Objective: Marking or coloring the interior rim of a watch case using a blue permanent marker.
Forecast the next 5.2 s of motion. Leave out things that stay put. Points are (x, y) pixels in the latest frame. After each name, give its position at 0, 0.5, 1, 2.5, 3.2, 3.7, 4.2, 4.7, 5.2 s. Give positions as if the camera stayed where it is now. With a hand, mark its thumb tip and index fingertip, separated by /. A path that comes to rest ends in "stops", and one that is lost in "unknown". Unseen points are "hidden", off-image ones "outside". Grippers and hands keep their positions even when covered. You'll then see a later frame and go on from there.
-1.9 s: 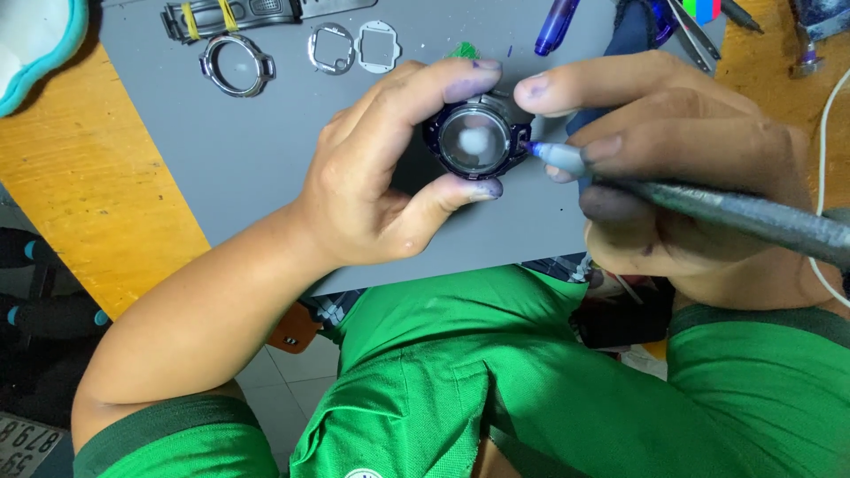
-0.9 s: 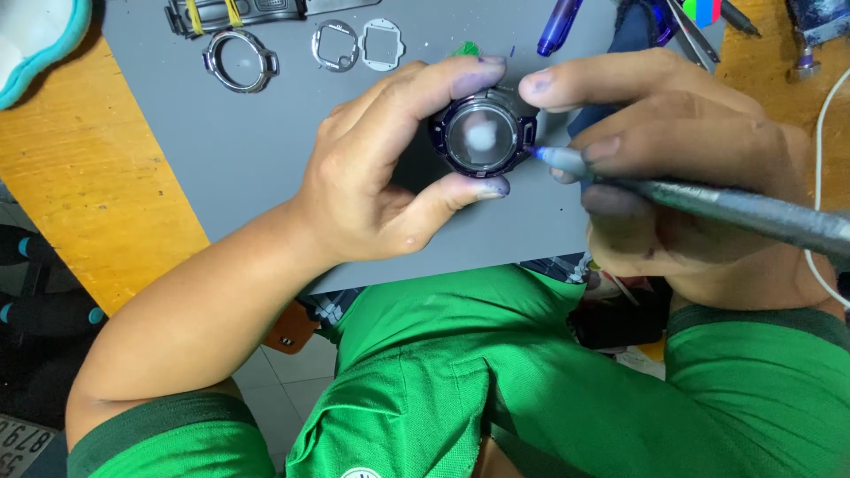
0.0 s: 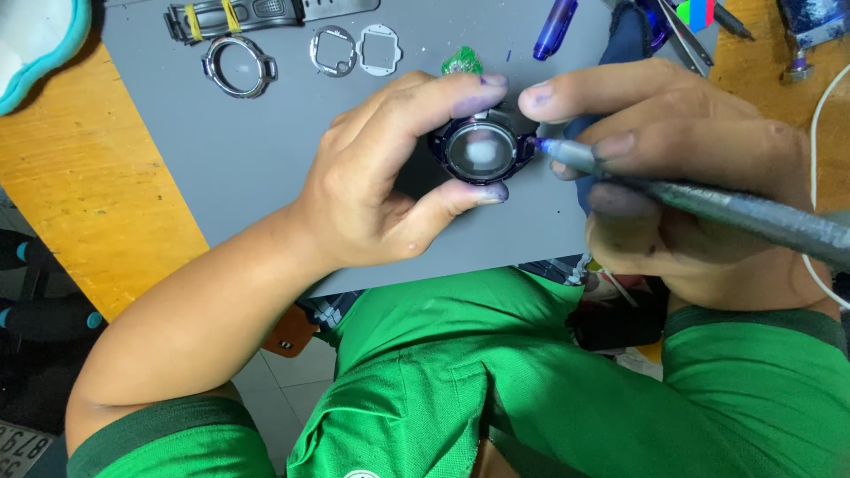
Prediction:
dark round watch case: (481, 149) (481, 148) (480, 143) (479, 145) (481, 137) (483, 131) stops
blue permanent marker: (733, 210) (719, 232) (700, 226) (638, 233) (637, 223) (651, 216) (684, 186) (702, 191) (703, 191)
left hand: (492, 192)/(479, 91) (499, 198)/(477, 85) (501, 188)/(475, 85) (502, 186)/(472, 90) (493, 183)/(453, 81) (494, 181)/(465, 79) (489, 180)/(469, 71) stops
right hand: (604, 189)/(613, 149) (579, 187)/(589, 150) (567, 186)/(582, 148) (541, 199)/(549, 159) (540, 189)/(550, 146) (550, 177)/(556, 141) (571, 148)/(568, 124) (578, 160)/(583, 125) (580, 156)/(587, 125)

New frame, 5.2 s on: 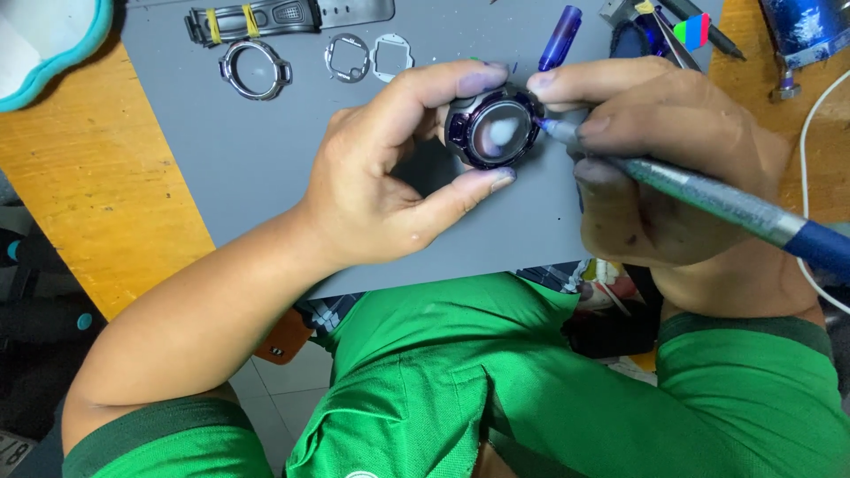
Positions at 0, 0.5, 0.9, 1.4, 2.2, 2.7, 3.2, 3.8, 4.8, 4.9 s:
dark round watch case: (495, 130) (497, 136) (499, 144) (499, 143) (503, 150) (503, 139) (509, 153) (511, 152) (501, 149) (501, 150)
blue permanent marker: (707, 194) (682, 213) (684, 211) (676, 211) (700, 207) (694, 212) (719, 205) (730, 208) (704, 212) (703, 211)
left hand: (504, 179)/(484, 76) (508, 184)/(480, 88) (510, 191)/(484, 95) (507, 188)/(492, 98) (511, 198)/(488, 104) (505, 193)/(492, 87) (501, 210)/(495, 94) (502, 202)/(500, 94) (493, 202)/(501, 91) (494, 201)/(501, 93)
right hand: (592, 160)/(598, 131) (571, 165)/(580, 135) (569, 170)/(574, 140) (566, 184)/(571, 147) (572, 167)/(596, 136) (576, 178)/(594, 144) (591, 168)/(602, 136) (598, 173)/(610, 140) (575, 193)/(568, 142) (573, 189)/(572, 137)

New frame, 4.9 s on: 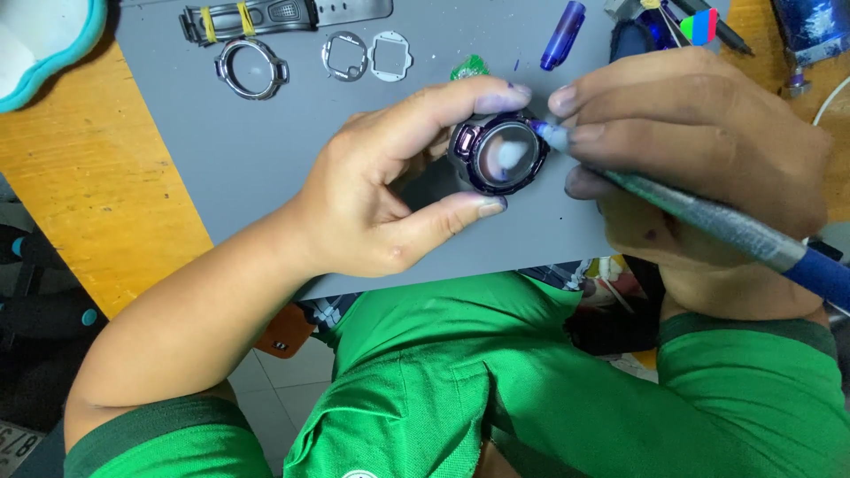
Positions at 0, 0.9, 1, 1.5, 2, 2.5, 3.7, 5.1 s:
dark round watch case: (502, 154) (502, 153) (500, 149) (505, 145) (508, 144) (509, 143) (471, 103) (473, 112)
blue permanent marker: (712, 220) (708, 218) (705, 208) (687, 201) (722, 200) (740, 205) (783, 102) (666, 132)
left hand: (495, 206)/(502, 95) (492, 210)/(504, 94) (494, 206)/(502, 97) (503, 194)/(506, 94) (504, 198)/(502, 90) (506, 198)/(502, 87) (424, 108)/(504, 48) (441, 104)/(502, 111)
right hand: (576, 195)/(575, 142) (563, 186)/(571, 145) (568, 183)/(563, 144) (553, 166)/(557, 129) (587, 157)/(603, 128) (601, 156)/(617, 124) (625, 113)/(627, 87) (529, 156)/(523, 134)

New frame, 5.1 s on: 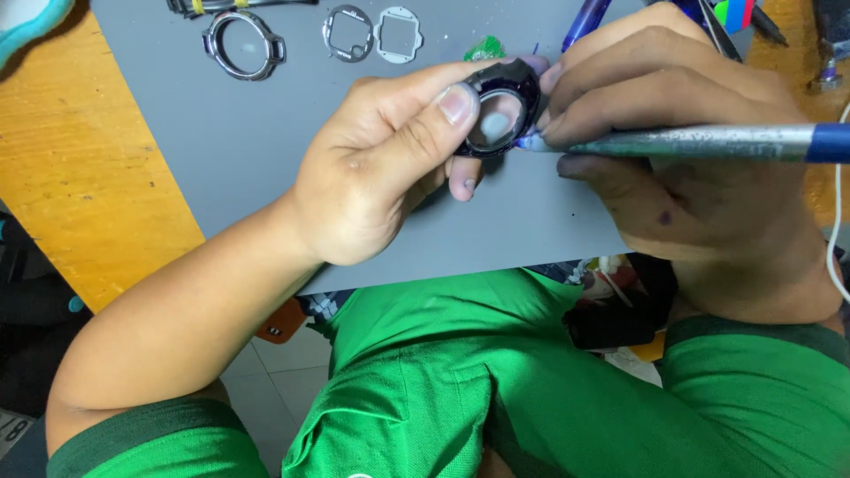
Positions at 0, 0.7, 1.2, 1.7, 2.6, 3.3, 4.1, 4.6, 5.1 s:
dark round watch case: (497, 110) (499, 129) (499, 114) (506, 133) (511, 135) (510, 160) (495, 168) stops
blue permanent marker: (717, 142) (674, 164) (733, 133) (758, 155) (758, 182) (781, 221) (727, 220) (716, 212) (694, 225)
left hand: (464, 102)/(526, 109) (475, 114)/(521, 137) (458, 104)/(527, 70) (469, 121)/(545, 50) (453, 151)/(551, 57) (468, 141)/(552, 108) (465, 136)/(542, 120) stops
right hand: (559, 163)/(551, 136) (527, 183)/(528, 152) (572, 156)/(603, 108) (646, 164)/(652, 117) (627, 163)/(641, 125) (596, 184)/(638, 142) (571, 190)/(588, 152) (559, 182)/(571, 148) (560, 204)/(550, 150)

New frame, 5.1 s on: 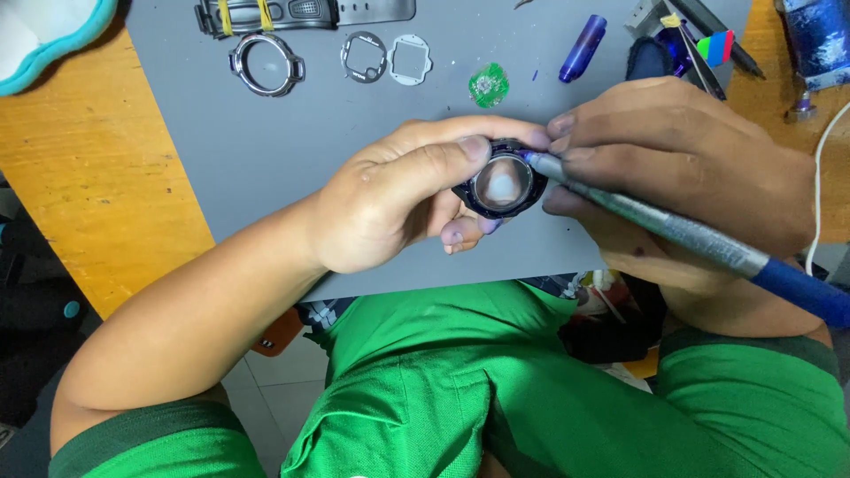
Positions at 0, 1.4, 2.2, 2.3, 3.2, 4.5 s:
dark round watch case: (502, 179) (498, 161) (517, 163) (519, 156) (524, 142) (525, 157)
blue permanent marker: (684, 232) (703, 196) (724, 226) (704, 233) (682, 240) (730, 165)
left hand: (478, 150)/(544, 141) (473, 131)/(544, 120) (491, 138)/(549, 147) (487, 137)/(553, 112) (499, 157)/(538, 79) (500, 155)/(553, 111)
right hand: (563, 212)/(555, 162) (570, 169)/(595, 135) (590, 190)/(613, 154) (575, 201)/(606, 156) (567, 193)/(603, 160) (599, 153)/(604, 139)

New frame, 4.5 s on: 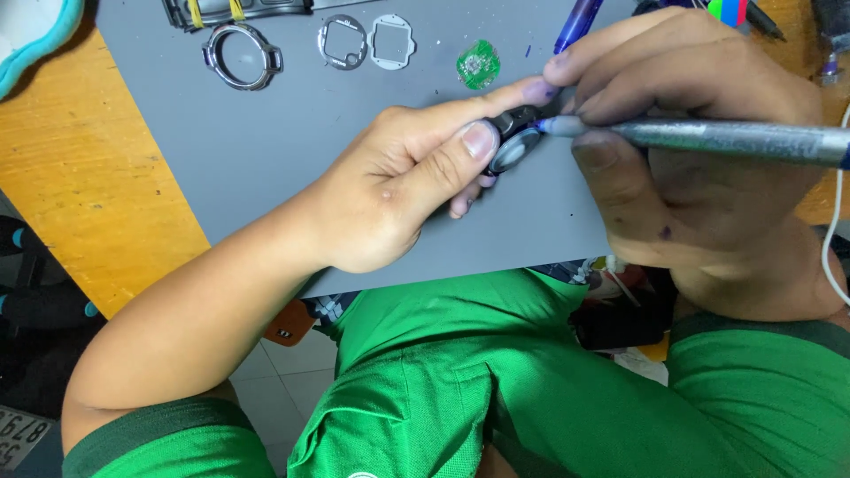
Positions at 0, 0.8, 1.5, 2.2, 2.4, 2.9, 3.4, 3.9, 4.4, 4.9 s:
dark round watch case: (511, 141) (491, 100) (494, 62) (511, 131) (512, 135) (515, 126) (513, 92) (528, 139) (512, 157) (504, 135)
blue permanent marker: (737, 139) (609, 205) (796, 127) (728, 230) (698, 234) (657, 232) (653, 238) (791, 184) (784, 176) (769, 134)
left hand: (481, 140)/(542, 88) (489, 138)/(501, 44) (457, 121)/outside (454, 124)/(536, 65) (460, 125)/(540, 71) (476, 134)/(530, 62) (502, 144)/(503, 45) (476, 157)/(541, 65) (465, 124)/(561, 105) (458, 99)/(552, 84)
right hand: (588, 133)/(595, 116) (534, 159)/(546, 126) (766, 111)/(755, 121) (604, 190)/(635, 149) (577, 199)/(608, 156) (540, 189)/(560, 144) (555, 184)/(568, 144) (738, 196)/(759, 135) (673, 159)/(699, 118) (678, 120)/(691, 85)

